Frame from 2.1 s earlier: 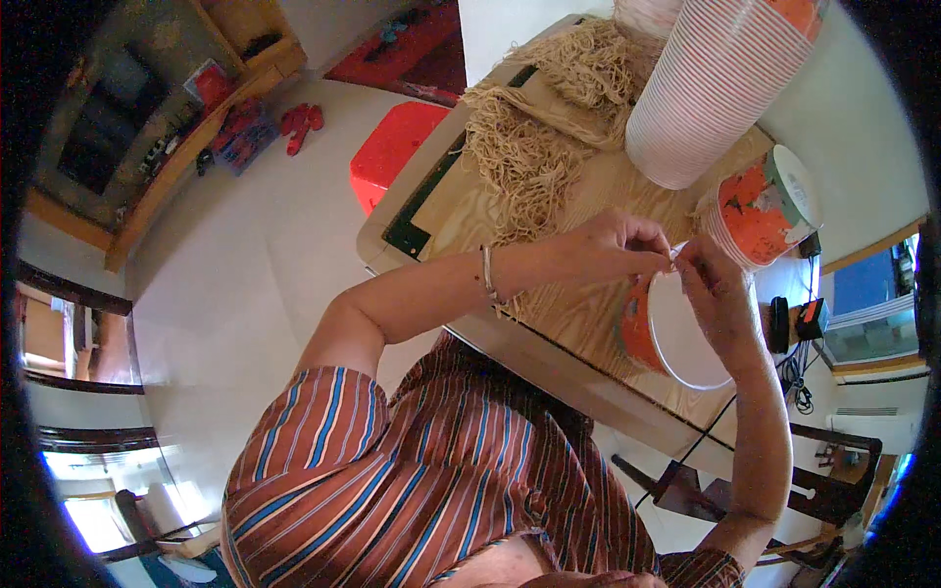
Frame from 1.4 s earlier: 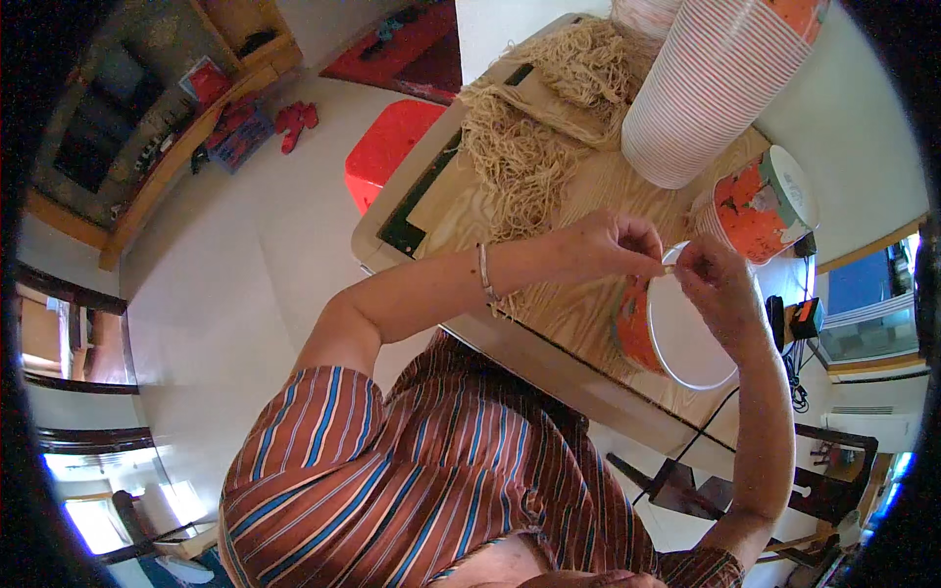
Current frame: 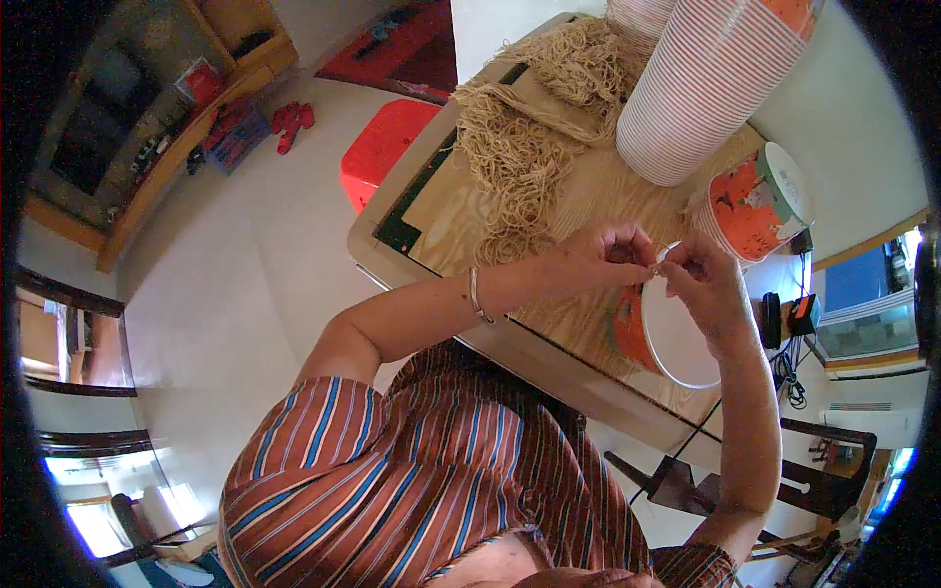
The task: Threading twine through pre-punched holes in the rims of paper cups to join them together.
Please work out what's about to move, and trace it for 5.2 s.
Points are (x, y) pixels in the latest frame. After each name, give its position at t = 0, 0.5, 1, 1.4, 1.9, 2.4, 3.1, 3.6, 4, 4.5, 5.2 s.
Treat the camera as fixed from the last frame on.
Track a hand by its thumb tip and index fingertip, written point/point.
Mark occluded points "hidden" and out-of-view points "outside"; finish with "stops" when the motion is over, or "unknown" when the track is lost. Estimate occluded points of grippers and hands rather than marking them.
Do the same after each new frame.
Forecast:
orange and green paper cup with white interior: (672, 319) (672, 319) (672, 319) (672, 319) (672, 319) (672, 319) (672, 319) (699, 313) (691, 282) (690, 299) (693, 288)
strand of tan twine: (656, 270) (657, 267) (656, 267) (662, 265) (667, 269) (669, 260) (673, 264) (689, 275) (761, 261) (719, 308) (739, 287)
left hand: (647, 275)/(653, 261) (643, 278)/(642, 270) (633, 284)/(633, 277) (647, 278)/(649, 269) (647, 280)/(648, 275) (642, 277)/(646, 276) (648, 282)/(656, 275) (641, 297)/(653, 289) (644, 344)/(660, 342) (726, 228)/(732, 189) (686, 214)/(693, 209)
right hand: (664, 265)/(673, 268) (668, 264)/(676, 265) (669, 267)/(672, 265) (669, 265)/(674, 265) (688, 273)/(695, 273) (689, 250)/(699, 255) (690, 259)/(698, 264) (728, 265)/(736, 257) (784, 232)/(775, 209) (766, 189)/(753, 218) (770, 287)/(766, 327)

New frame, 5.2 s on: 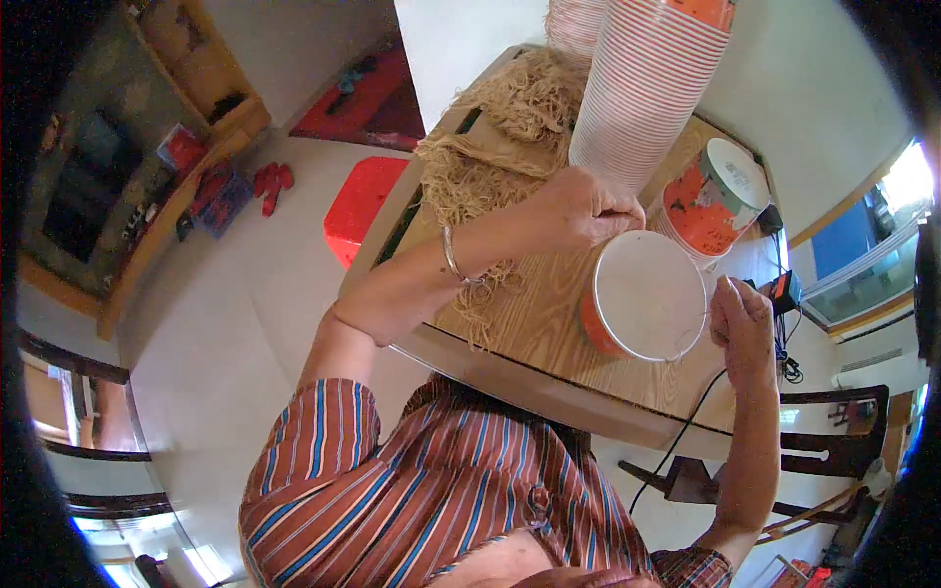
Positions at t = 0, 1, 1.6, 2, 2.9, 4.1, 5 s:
orange and green paper cup with white interior: (645, 297) (626, 275) (620, 274) (624, 284) (659, 324) stops
strand of tan twine: (691, 287) (662, 263) (620, 261) (619, 306) (669, 273) (643, 300) (640, 296)
left hand: (628, 231)/(634, 225) (614, 242)/(617, 247) (603, 241)/(602, 234) (559, 288)/(578, 282) (656, 271)/(643, 294) (644, 283)/(629, 285) (626, 289)/(627, 279)
right hand: (725, 279)/(727, 317) (690, 268)/(687, 269) (615, 244)/(603, 238) (625, 276)/(618, 289) (679, 279)/(662, 286) (645, 289)/(647, 296) (646, 296)/(654, 295)

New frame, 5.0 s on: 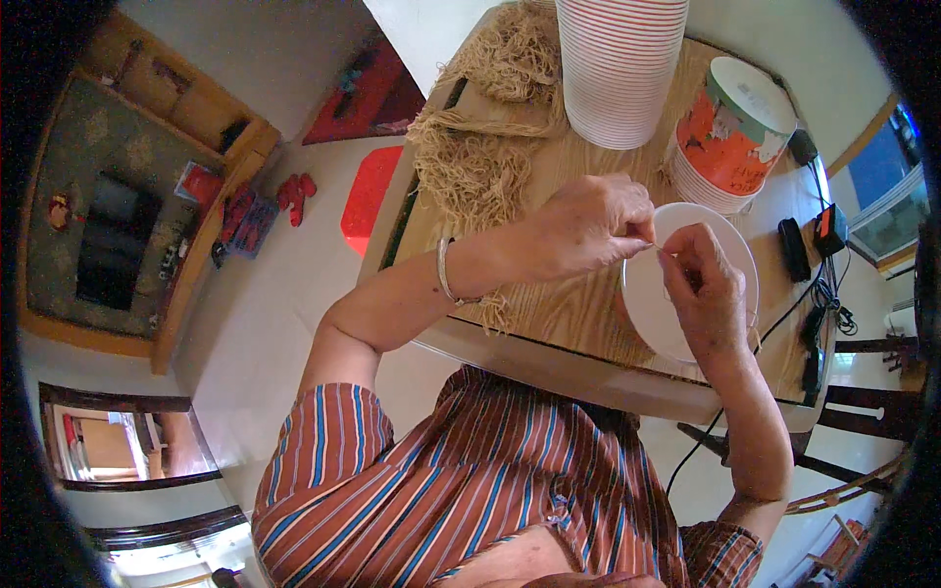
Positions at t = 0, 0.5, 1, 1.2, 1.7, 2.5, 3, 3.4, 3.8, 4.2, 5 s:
orange and green paper cup with white interior: (687, 285) (687, 285) (687, 285) (690, 288) (690, 288) (692, 288) (694, 288) (689, 290) (686, 291) (685, 293) (681, 306)
strand of tan twine: (659, 257) (665, 273) (655, 260) (652, 254) (650, 249) (648, 249) (638, 249) (640, 253) (660, 243) (659, 233) (656, 285)
left hand: (640, 250)/(640, 238) (648, 249)/(647, 235) (619, 225)/(628, 214) (624, 236)/(632, 231) (625, 245)/(638, 234) (626, 249)/(634, 239) (621, 242)/(625, 238) (632, 208)/(638, 202) (671, 224)/(672, 214) (678, 226)/(678, 219) (641, 266)/(647, 252)
right hand: (666, 256)/(675, 253) (667, 253)/(664, 261) (661, 250)/(666, 262) (663, 250)/(663, 265) (662, 247)/(662, 261) (657, 246)/(654, 258) (652, 245)/(645, 257) (645, 262)/(641, 267) (657, 263)/(654, 241) (661, 278)/(654, 235) (656, 255)/(667, 277)

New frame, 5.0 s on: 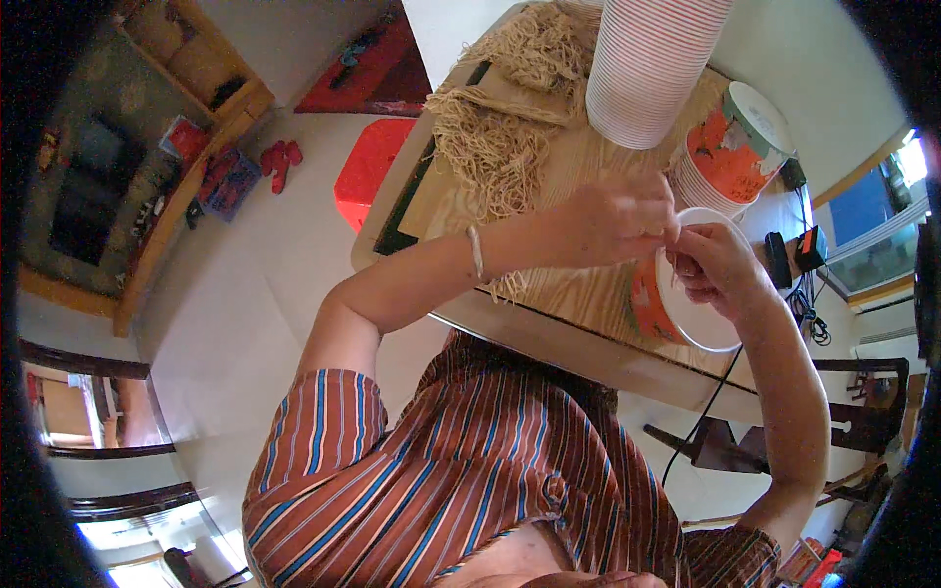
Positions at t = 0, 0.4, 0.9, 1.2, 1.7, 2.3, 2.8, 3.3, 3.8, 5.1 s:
strand of tan twine: (672, 265) (680, 262) (658, 244) (654, 256) (657, 249) (657, 245) (664, 245) (667, 245) (670, 242) (664, 236)
left hand: (661, 244)/(669, 232) (659, 277)/(668, 270) (653, 257)/(653, 240) (637, 254)/(637, 258) (644, 262)/(638, 273) (644, 248)/(645, 245) (643, 253)/(652, 248) (656, 251)/(660, 247) (658, 249)/(666, 240) (658, 231)/(661, 237)
right hand: (672, 239)/(681, 260) (678, 232)/(673, 252) (669, 238)/(671, 260) (666, 238)/(670, 261) (668, 238)/(671, 264) (670, 252)/(669, 258) (678, 245)/(677, 248) (682, 242)/(677, 249) (675, 245)/(676, 250) (674, 245)/(673, 230)

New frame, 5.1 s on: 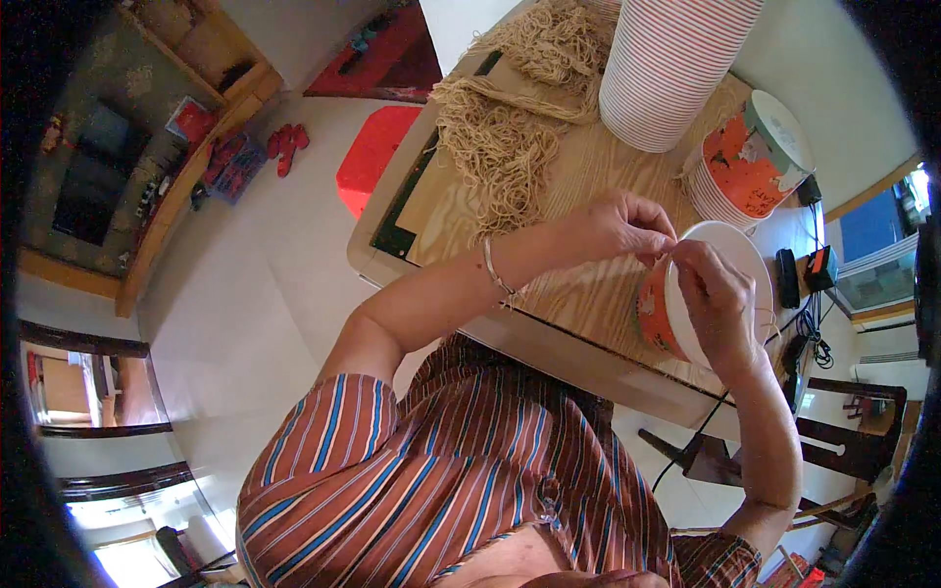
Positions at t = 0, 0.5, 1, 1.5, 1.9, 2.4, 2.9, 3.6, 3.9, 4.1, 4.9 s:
strand of tan twine: (673, 250) (676, 253) (672, 244) (679, 255) (676, 249) (682, 262) (681, 259) (679, 262) stops
left hand: (667, 244)/(670, 250) (669, 243)/(672, 249) (667, 240)/(669, 252) (671, 264)/(677, 257) (671, 258)/(668, 247) (665, 257)/(672, 257) (669, 256)/(675, 256) (671, 268)/(667, 255) (673, 272)/(671, 256) (672, 273)/(672, 259) (669, 262)/(675, 266)
right hand: (683, 261)/(684, 246) (680, 265)/(682, 250) (682, 274)/(677, 244) (683, 264)/(688, 253) (681, 250)/(683, 259) (696, 249)/(694, 252) (683, 265)/(693, 255) (691, 261)/(687, 263) (686, 260)/(686, 269) (684, 259)/(686, 270) (693, 272)/(696, 263)

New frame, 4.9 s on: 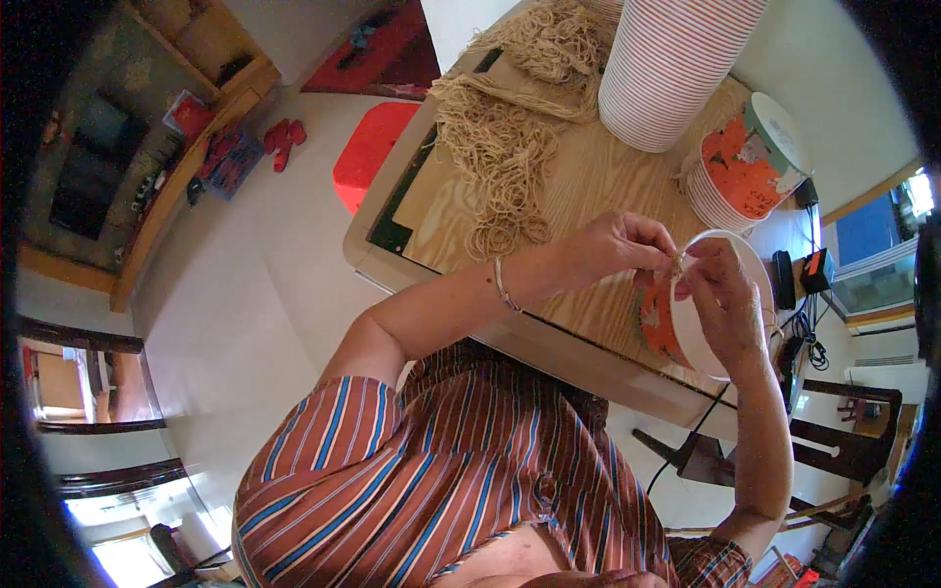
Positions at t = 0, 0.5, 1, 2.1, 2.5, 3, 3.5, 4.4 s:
left hand: (667, 261)/(672, 265) (679, 273)/(676, 265) (678, 270)/(682, 265) (676, 285)/(679, 276) (670, 284)/(666, 273) (655, 294)/(652, 284) (664, 289)/(667, 268) (660, 277)/(663, 262)
right hand: (690, 271)/(693, 262) (694, 273)/(695, 259) (698, 260)/(696, 273) (698, 268)/(701, 275) (694, 276)/(698, 282) (695, 281)/(699, 285) (688, 276)/(694, 277) (690, 268)/(699, 268)

